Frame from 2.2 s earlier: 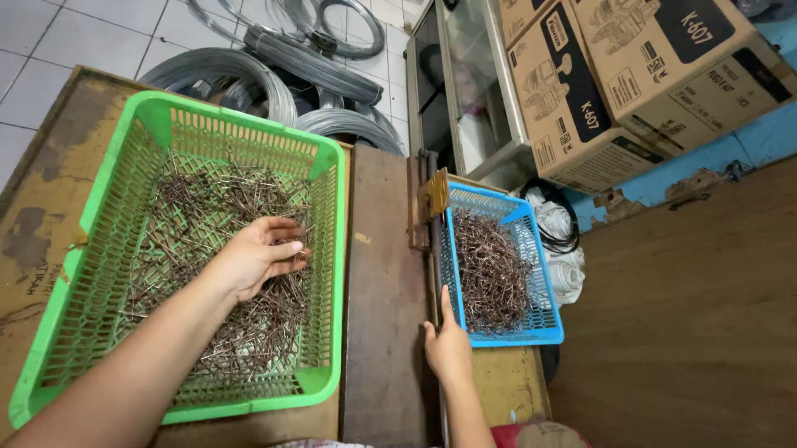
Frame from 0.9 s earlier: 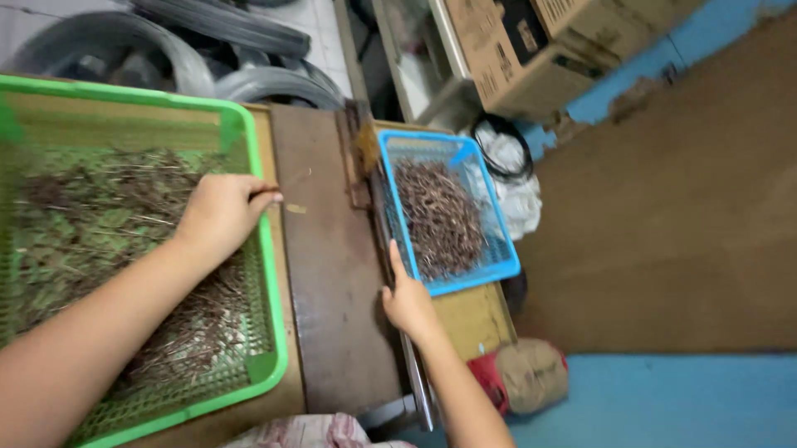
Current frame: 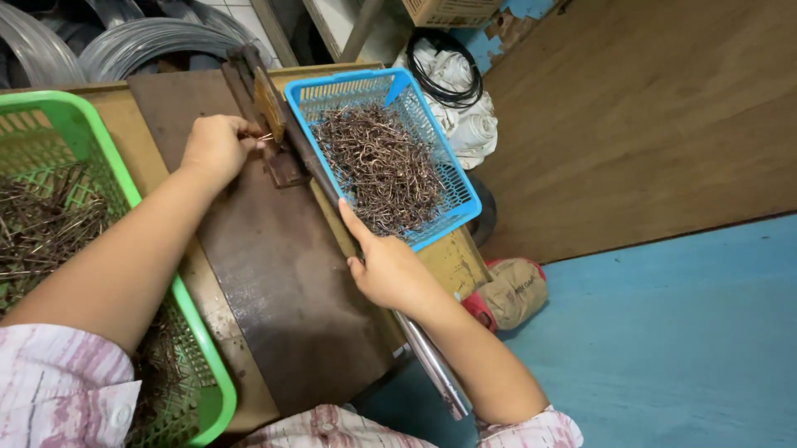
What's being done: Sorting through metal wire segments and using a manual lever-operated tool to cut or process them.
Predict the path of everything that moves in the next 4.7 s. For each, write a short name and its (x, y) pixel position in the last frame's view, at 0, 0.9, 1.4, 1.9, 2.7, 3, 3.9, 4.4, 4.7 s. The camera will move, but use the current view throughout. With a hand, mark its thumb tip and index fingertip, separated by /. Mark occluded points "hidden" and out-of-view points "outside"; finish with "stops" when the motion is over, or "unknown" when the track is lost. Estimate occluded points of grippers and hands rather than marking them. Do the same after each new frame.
left hand: (260, 143)/(260, 132) (263, 142)/(267, 134) (263, 142)/(263, 124) (366, 185)/(373, 156) (386, 213)/(383, 175) (384, 215)/(382, 178) (382, 214)/(383, 180) stops
right hand: (352, 265)/(341, 203) (337, 269)/(329, 213) (336, 270)/(329, 213) (339, 267)/(343, 224) (338, 270)/(348, 244) stops

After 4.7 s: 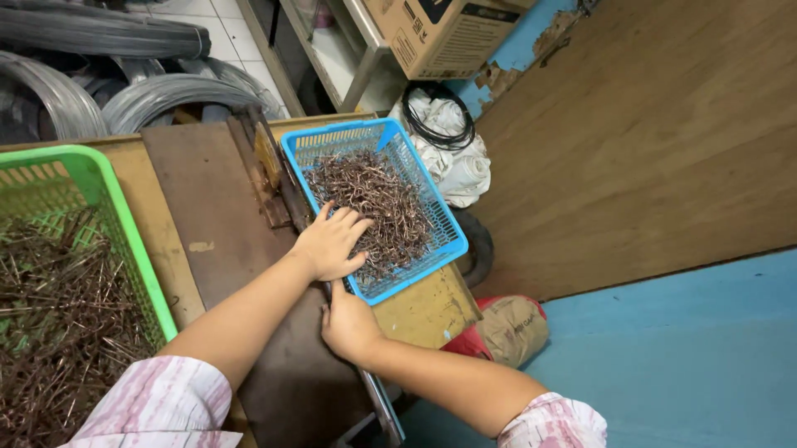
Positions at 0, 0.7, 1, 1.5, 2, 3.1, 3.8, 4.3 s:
small bunch of copper wire segments: hidden (259, 182) (260, 181) (262, 186) (261, 183) (276, 181) (245, 237) hidden
left hand: (367, 258)/(369, 224) (250, 174)/(247, 171) (256, 180)/(247, 180) (255, 188)/(253, 184) (251, 190)/(253, 184) (259, 197)/(259, 188) (248, 240)/(230, 251) (265, 202)/(232, 138)
right hand: (326, 308)/(333, 283) (320, 315)/(320, 266) (317, 317)/(317, 266) (318, 313)/(321, 262) stops

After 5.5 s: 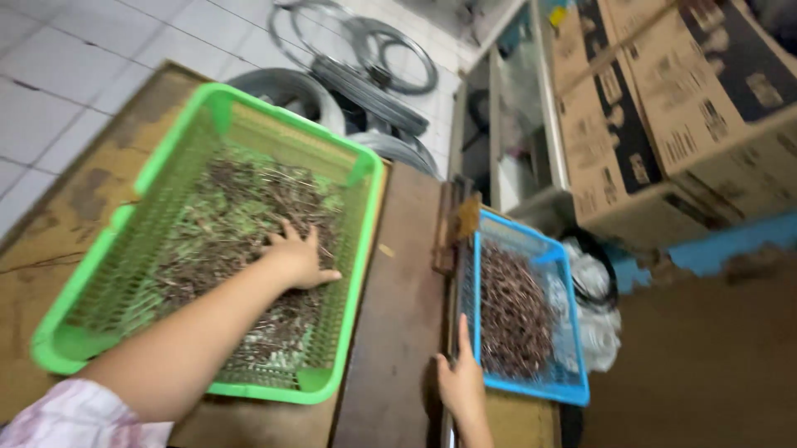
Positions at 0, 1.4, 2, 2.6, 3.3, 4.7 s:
small bunch of copper wire segments: hidden hidden hidden (309, 207) (323, 200) (409, 230)
left hand: (342, 276)/(312, 225) (327, 281)/(312, 240) (311, 261)/(318, 243) (318, 221)/(310, 196) (332, 200)/(330, 199) (386, 231)/(382, 240)

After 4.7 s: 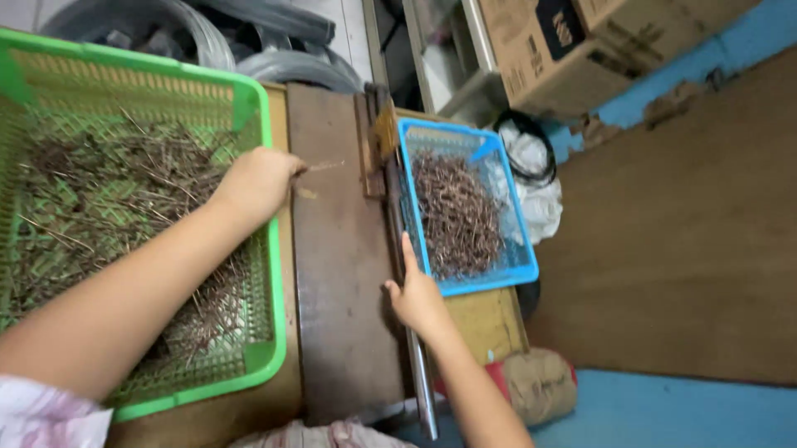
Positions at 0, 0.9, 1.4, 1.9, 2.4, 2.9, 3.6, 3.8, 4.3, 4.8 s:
long metal tool lever: (401, 259) (425, 250) (423, 246) (414, 245) (409, 245) (408, 245) (409, 252) (404, 260) stops
small bunch of copper wire segments: (318, 167) (362, 153) (372, 154) (377, 156) (380, 158) (381, 158) (381, 158) (381, 158) (381, 158) hidden
left hand: (295, 172)/(295, 183) (338, 155)/(338, 159) (358, 162)/(361, 158) (367, 163)/(372, 157) (368, 162)/(373, 154) (358, 166)/(363, 128) (457, 247)/(455, 233) (456, 249)/(454, 233) (452, 252)/(456, 231) (448, 255)/(462, 222)
right hand: (388, 286)/(404, 235) (414, 276)/(426, 222) (413, 275)/(424, 225) (404, 278)/(416, 229) (402, 277)/(414, 230) (402, 278)/(415, 231) (396, 289)/(413, 265) (395, 283)/(412, 257) (395, 285)/(406, 272) (396, 284)/(405, 278)

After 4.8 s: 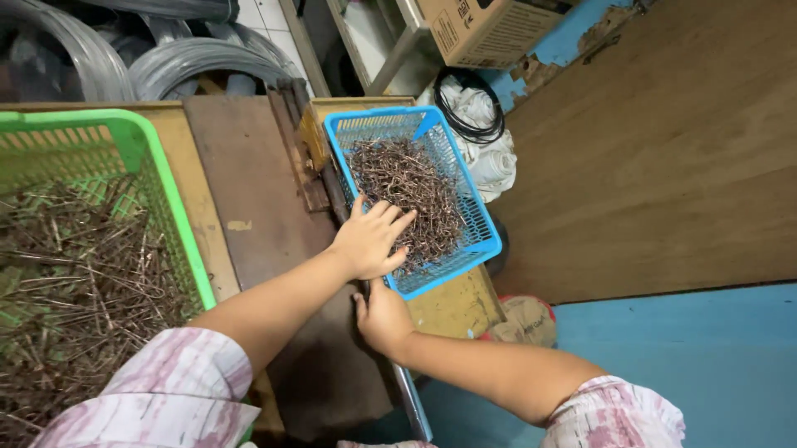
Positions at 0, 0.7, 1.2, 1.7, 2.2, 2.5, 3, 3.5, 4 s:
long metal tool lever: (357, 264) (361, 276) (358, 284) (359, 283) (374, 281) (380, 282) (356, 264) stops
small bunch of copper wire segments: hidden hidden (300, 171) (298, 170) (298, 177) (302, 220) (317, 211) (331, 211) (262, 248)
left hand: (405, 252)/(413, 214) (412, 258)/(414, 213) (289, 179)/(282, 162) (287, 169)/(288, 163) (284, 176)/(283, 170) (274, 210)/(276, 213) (294, 232)/(297, 218) (306, 236)/(305, 221) (222, 239)/(224, 252)
right hand: (358, 295)/(366, 284) (357, 296)/(362, 284) (351, 312)/(355, 258) (353, 312)/(359, 256) (363, 310)/(370, 248) (369, 306)/(379, 244) (356, 305)/(367, 257) stops

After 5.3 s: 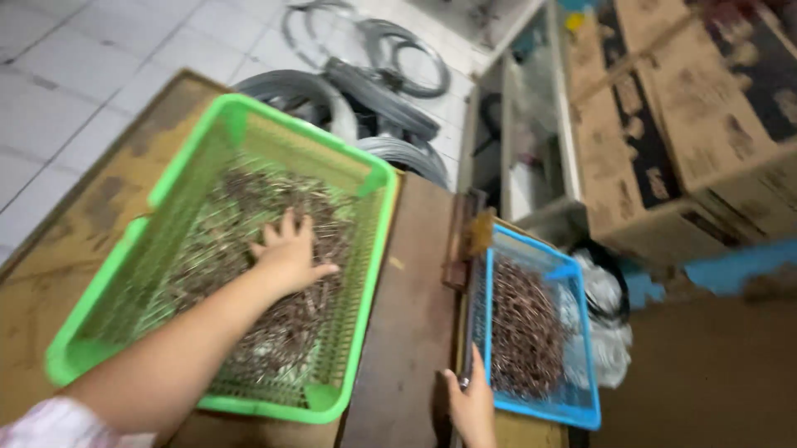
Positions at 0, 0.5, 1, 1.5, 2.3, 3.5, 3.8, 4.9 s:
long metal tool lever: (470, 355) (467, 336) stops
copper wire segment: hidden hidden hidden hidden (323, 226) (340, 243) (342, 253) (417, 259)
left hand: (340, 267)/(306, 216) (324, 298)/(311, 233) (322, 285)/(321, 246) (328, 243)/(316, 211) (333, 231)/(320, 227) (337, 223)/(354, 244) (339, 256)/(348, 243) (401, 280)/(403, 267)

